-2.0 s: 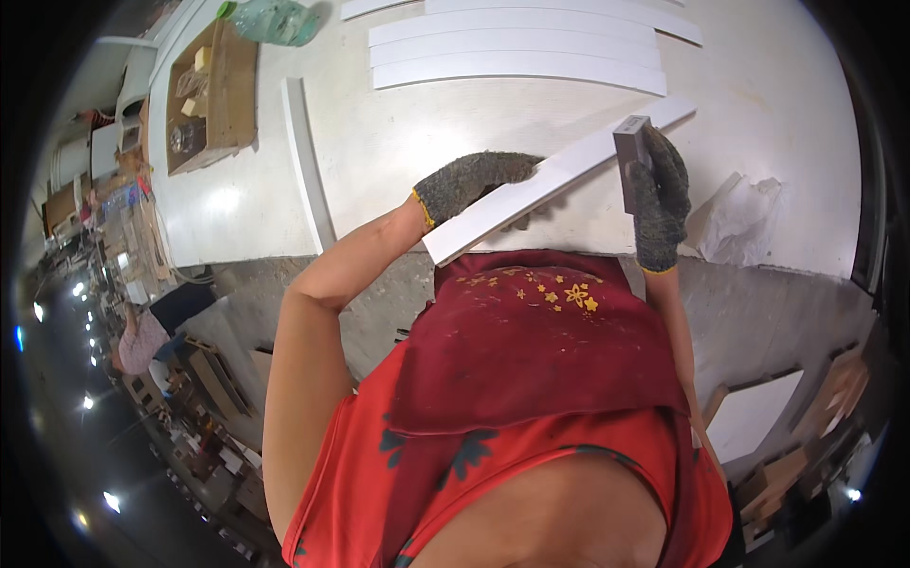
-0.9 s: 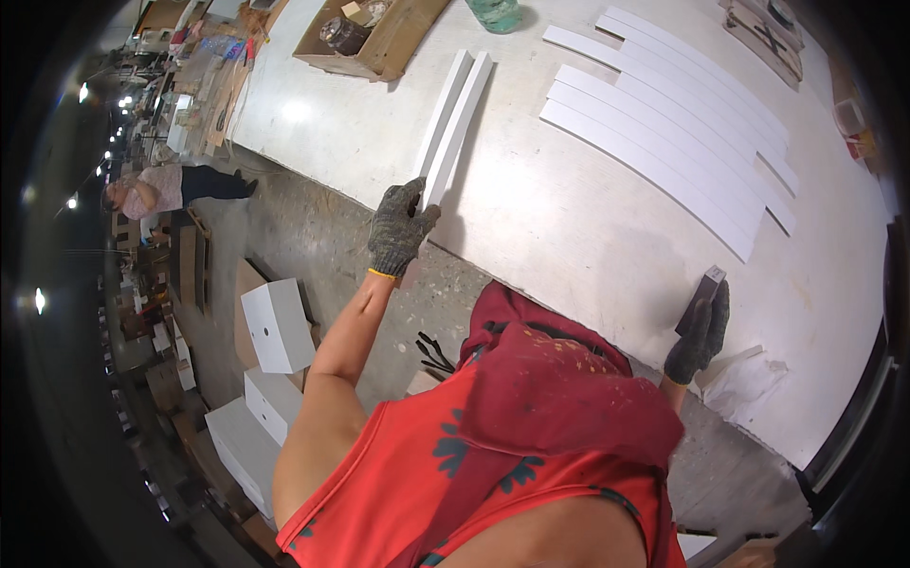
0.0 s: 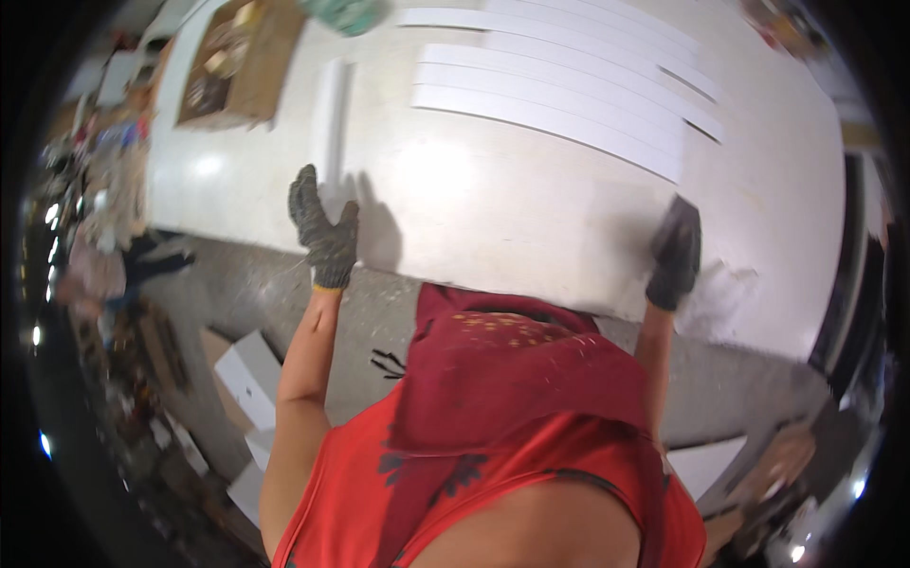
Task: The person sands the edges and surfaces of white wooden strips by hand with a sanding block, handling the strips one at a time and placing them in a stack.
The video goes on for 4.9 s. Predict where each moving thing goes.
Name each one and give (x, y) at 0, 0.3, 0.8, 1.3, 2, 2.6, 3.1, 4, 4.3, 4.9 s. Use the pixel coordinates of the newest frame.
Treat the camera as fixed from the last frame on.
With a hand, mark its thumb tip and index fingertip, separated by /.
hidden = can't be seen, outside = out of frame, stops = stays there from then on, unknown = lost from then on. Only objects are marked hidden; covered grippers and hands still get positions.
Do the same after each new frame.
dark sanding block: (674, 227) (683, 196) (680, 201) (571, 183) (686, 186) (553, 175) (490, 183) (480, 207) (483, 206) (728, 180)
white wooden strip: (555, 124) (556, 123) (557, 130) (560, 179) (559, 186) (555, 180) (567, 181) (591, 184) stops
left hand: (344, 205)/(310, 170) (547, 162)/(554, 121) (479, 134)/(486, 104) (448, 214)/(428, 155) (454, 217)/(426, 153) (459, 213)/(442, 149) (448, 211)/(439, 156) (451, 234)/(459, 213) (451, 236)/(461, 217) (464, 228)/(465, 207)
right hand: (688, 231)/(688, 211) (702, 193)/(695, 180) (703, 205)/(695, 191) (566, 184)/(560, 167) (676, 178)/(696, 167) (545, 188)/(545, 170) (496, 196)/(493, 182) (469, 239)/(462, 208) (471, 239)/(465, 211) (722, 172)/(723, 160)

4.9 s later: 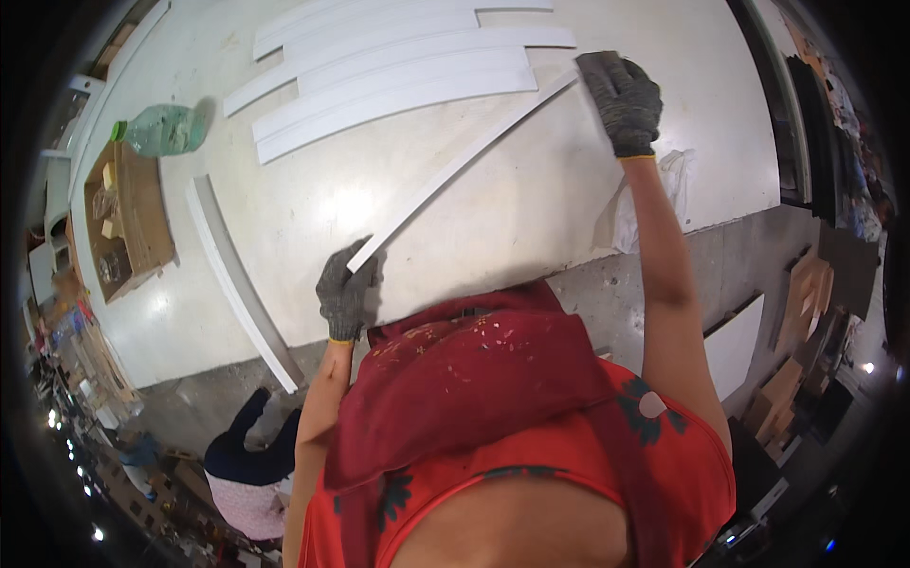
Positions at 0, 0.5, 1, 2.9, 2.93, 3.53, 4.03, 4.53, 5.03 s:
dark sanding block: (600, 78) (549, 113) (517, 127) (340, 261) (349, 258) (353, 261) (390, 217) (509, 108) (354, 251)
white wooden strip: (469, 158) (457, 165) (455, 165) (446, 174) (448, 175) (450, 174) (444, 179) (434, 189) (459, 170)
left hand: (372, 263)/(363, 244) (374, 260)/(366, 242) (375, 258)/(364, 238) (379, 264)/(361, 245) (382, 262)/(365, 243) (385, 262)/(370, 242) (394, 256)/(381, 240) (382, 261)/(369, 240) (374, 273)/(372, 271)
right hand: (589, 74)/(585, 61) (534, 127)/(528, 114) (508, 148)/(501, 129) (352, 271)/(341, 272) (364, 260)/(353, 260) (367, 279)/(353, 271) (391, 237)/(383, 227) (501, 118)/(489, 103) (372, 268)/(350, 258)

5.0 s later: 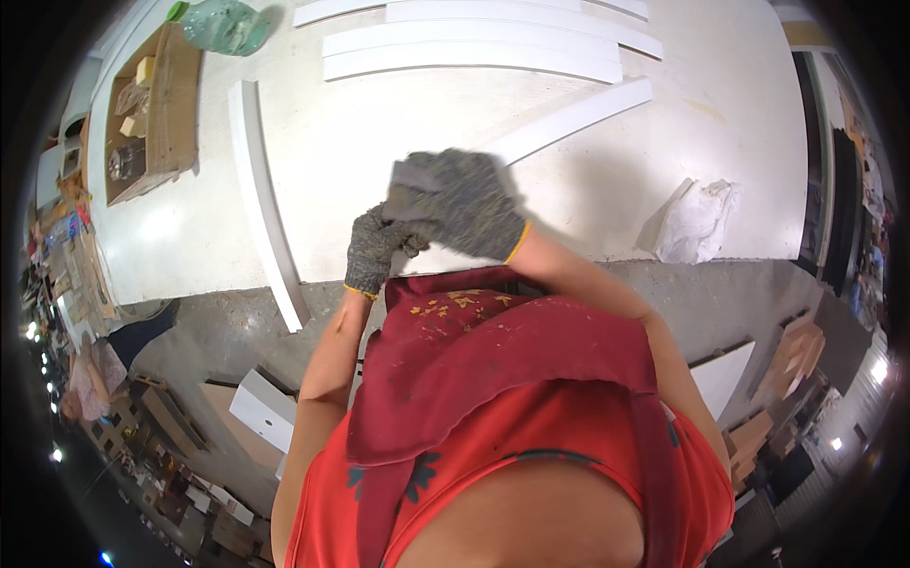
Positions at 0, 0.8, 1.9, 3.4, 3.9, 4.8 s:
dark sanding block: (409, 192) (578, 112) (547, 115) (628, 100) (663, 100) (473, 164)
white wooden strip: (529, 141) (511, 138) (501, 137) (499, 145) (505, 155) (524, 147)
left hand: (416, 223)/(413, 220) (383, 196)/(396, 204) (334, 179)/(406, 163) (394, 203)/(388, 173) (389, 222)/(386, 199) (378, 212)/(400, 218)
right hand: (423, 215)/(403, 198) (564, 126)/(565, 107) (518, 123)/(512, 109) (615, 98)/(615, 85) (651, 96)/(654, 79) (491, 174)/(487, 162)

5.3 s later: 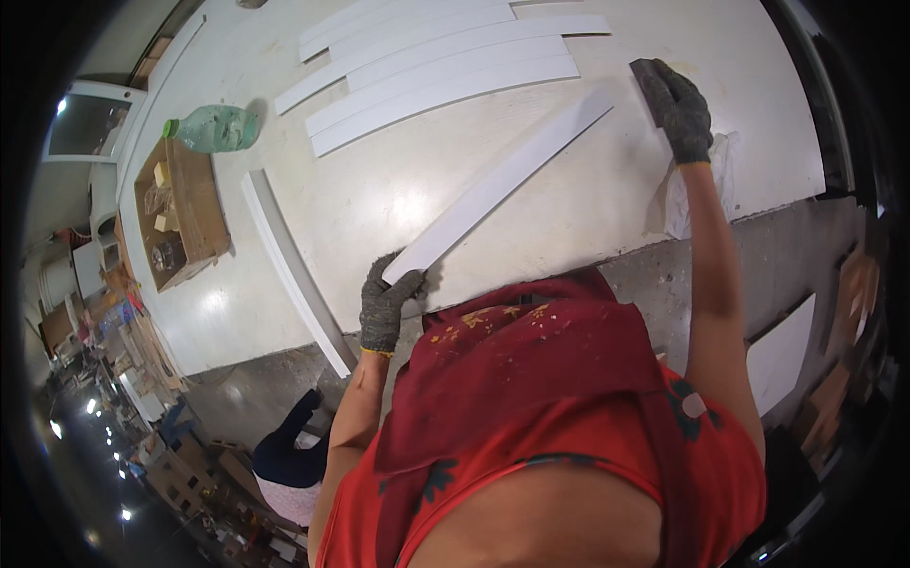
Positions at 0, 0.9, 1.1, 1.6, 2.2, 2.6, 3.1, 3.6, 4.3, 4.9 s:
dark sanding block: (648, 89) (663, 88) (651, 99) (389, 235) (642, 86) (670, 97) (666, 96) (664, 97) (590, 53) (487, 142)
white wooden strip: (498, 182) (520, 180) (508, 170) (492, 181) (520, 172) (530, 168) (323, 231) (293, 241) (296, 267) (296, 267)
white wooden strip: (441, 92) (441, 92) (441, 92) (441, 92) (441, 92) (441, 92) (441, 92) (441, 92) (443, 99) (486, 148)
left hand: (415, 271)/(408, 256) (443, 272)/(401, 224) (434, 271)/(374, 232) (425, 253)/(368, 220) (456, 261)/(433, 193) (471, 248)/(467, 214) (373, 311)/(349, 289) (331, 309)/(292, 298) (369, 179)/(322, 171) (413, 226)/(356, 189)
right hand: (641, 82)/(643, 67) (651, 80)/(657, 71) (643, 91)/(653, 72) (406, 252)/(393, 241) (643, 72)/(647, 64) (684, 88)/(671, 76) (678, 86)/(664, 69) (677, 87)/(668, 73) (606, 39)/(596, 38) (478, 155)/(472, 140)

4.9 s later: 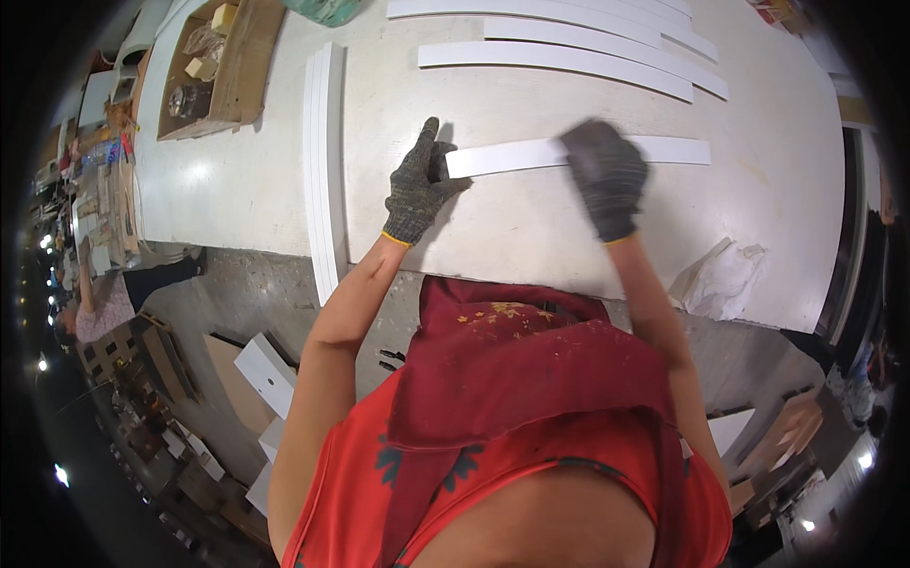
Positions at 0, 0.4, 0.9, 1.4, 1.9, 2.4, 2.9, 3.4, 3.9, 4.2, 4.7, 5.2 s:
dark sanding block: (584, 148) (673, 149) (585, 141) (658, 147) (616, 138) (699, 129) (600, 138) (705, 128) (613, 149) (504, 175) (681, 128) (528, 155)
left hand: (466, 184)/(431, 121) (463, 185)/(432, 119) (451, 186)/(430, 124) (465, 207)/(476, 181) (474, 215)/(477, 191) (485, 211)/(485, 187) (486, 211)/(484, 189) (485, 210)/(486, 189) (497, 207)/(451, 147) (492, 203)/(458, 154) (481, 201)/(457, 150) (483, 199)/(437, 131)
right hand: (569, 154)/(573, 138) (655, 141)/(658, 131) (570, 158)/(577, 136) (644, 159)/(646, 139) (607, 157)/(608, 132) (686, 122)/(693, 109) (592, 162)/(594, 140) (686, 121)/(697, 111) (581, 159)/(584, 142) (514, 186)/(511, 159) (668, 121)/(688, 108) (506, 177)/(510, 137)

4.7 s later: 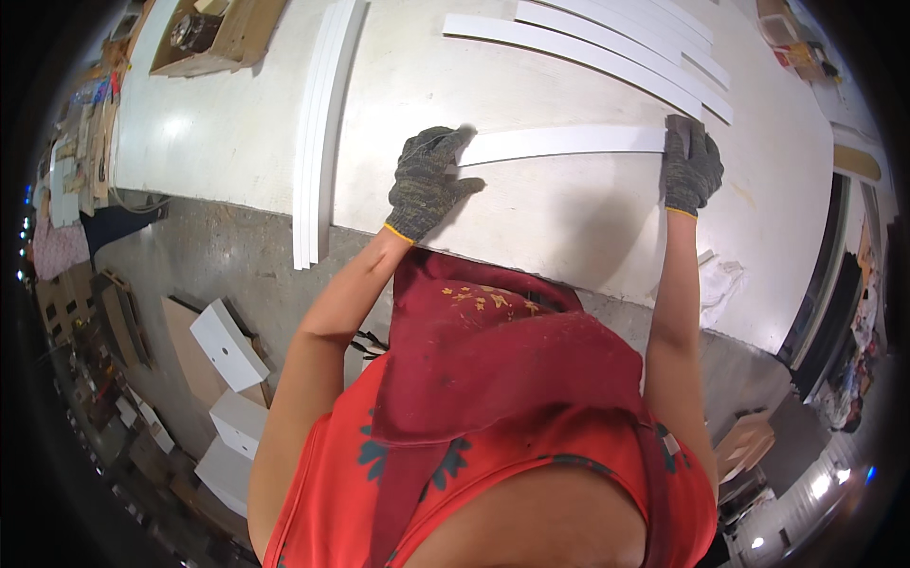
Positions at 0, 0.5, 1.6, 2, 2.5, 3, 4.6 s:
dark sanding block: (681, 142) (535, 138) (694, 136) (635, 139) (605, 148) (576, 131) (567, 167)
white wooden strip: (576, 139) (575, 143) (576, 139) (577, 140) (575, 140) (582, 142) (600, 171)
left hand: (477, 178)/(464, 122) (479, 176)/(446, 100) (459, 173)/(465, 132) (456, 173)/(462, 132) (449, 177)/(453, 110) (480, 177)/(472, 133) (476, 210)/(482, 186)
right hand: (670, 133)/(691, 125) (509, 156)/(521, 118) (685, 126)/(695, 124) (616, 140)/(625, 128) (592, 153)/(602, 137) (567, 145)/(580, 122) (548, 188)/(551, 164)

